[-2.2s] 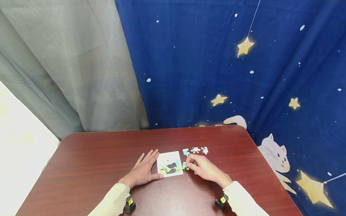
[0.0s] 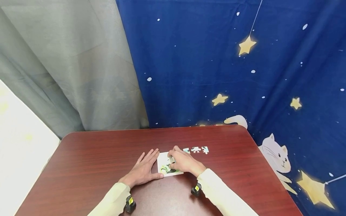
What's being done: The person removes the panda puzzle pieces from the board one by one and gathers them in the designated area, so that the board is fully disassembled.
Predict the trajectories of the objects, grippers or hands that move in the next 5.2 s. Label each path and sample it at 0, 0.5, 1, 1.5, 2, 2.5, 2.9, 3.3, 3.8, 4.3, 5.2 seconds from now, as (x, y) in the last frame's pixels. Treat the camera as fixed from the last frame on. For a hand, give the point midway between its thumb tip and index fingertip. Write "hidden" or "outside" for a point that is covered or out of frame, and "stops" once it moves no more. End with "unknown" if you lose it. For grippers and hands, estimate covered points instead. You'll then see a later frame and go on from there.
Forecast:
black-and-white panda puzzle center piece: (169, 163) (170, 162) (170, 162) (170, 161) (170, 162) (176, 163) (185, 163) (194, 163) (201, 161) (199, 158) (199, 158)
right hand: (166, 163) (166, 163) (166, 163) (166, 162) (166, 157) (174, 160) (183, 161) (191, 160) (198, 158) (197, 156) (186, 158)

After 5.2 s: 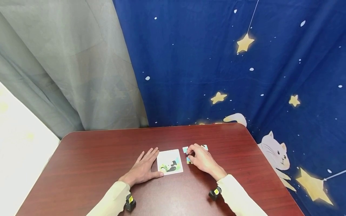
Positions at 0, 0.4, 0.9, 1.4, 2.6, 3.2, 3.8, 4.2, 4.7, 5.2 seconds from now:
light blue panda puzzle edge piece: (177, 161) (177, 161) (177, 160) (177, 160) (177, 158) (180, 161) (189, 162) (196, 162) (205, 160) (209, 158)
right hand: (185, 156) (177, 160) (172, 161) (172, 159) (172, 161) (177, 161) (187, 162) (193, 163) (205, 160) (209, 157)

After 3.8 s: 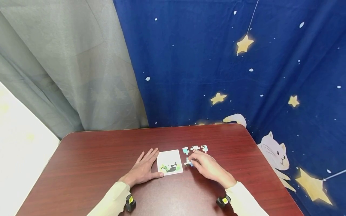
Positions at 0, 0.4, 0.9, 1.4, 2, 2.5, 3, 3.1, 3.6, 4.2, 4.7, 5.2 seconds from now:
light blue panda puzzle edge piece: (189, 163) (196, 162) (205, 161) (209, 159) stops
right hand: (187, 163) (193, 163) (205, 161) (209, 157) (206, 153) (185, 155) (166, 165) (164, 166) (160, 169) (159, 170) (159, 169) (161, 166)

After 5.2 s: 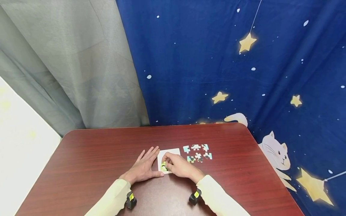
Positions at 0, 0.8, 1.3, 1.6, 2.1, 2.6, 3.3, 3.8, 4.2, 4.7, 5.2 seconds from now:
yellow-green panda puzzle corner piece: (164, 167) (171, 176) (183, 185) (189, 183) (193, 174) stops
right hand: (161, 165) (168, 174) (180, 182) (186, 180) (190, 171) (190, 167) (180, 164) (172, 165) (169, 167) stops

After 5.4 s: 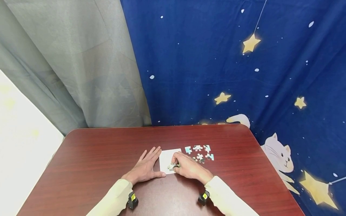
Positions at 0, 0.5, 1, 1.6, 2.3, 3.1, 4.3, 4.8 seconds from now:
black-green panda puzzle edge piece: (172, 167) (172, 168) (178, 170) (191, 173) (205, 170) stops
right hand: (171, 167) (172, 167) (178, 171) (191, 173) (206, 171) (205, 165) (174, 165) (174, 165)

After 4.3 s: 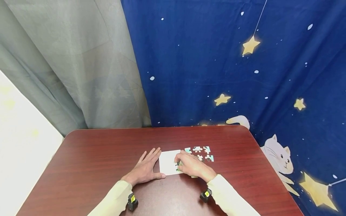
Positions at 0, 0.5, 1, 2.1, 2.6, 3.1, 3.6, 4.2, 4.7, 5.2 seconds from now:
bright green panda puzzle corner piece: (178, 166) (178, 166) (180, 165) (186, 170) (195, 171) (206, 170) (214, 170) stops
right hand: (174, 166) (174, 167) (175, 167) (183, 166) (191, 167) (203, 166) (211, 166) (214, 168) (213, 167) (213, 164)

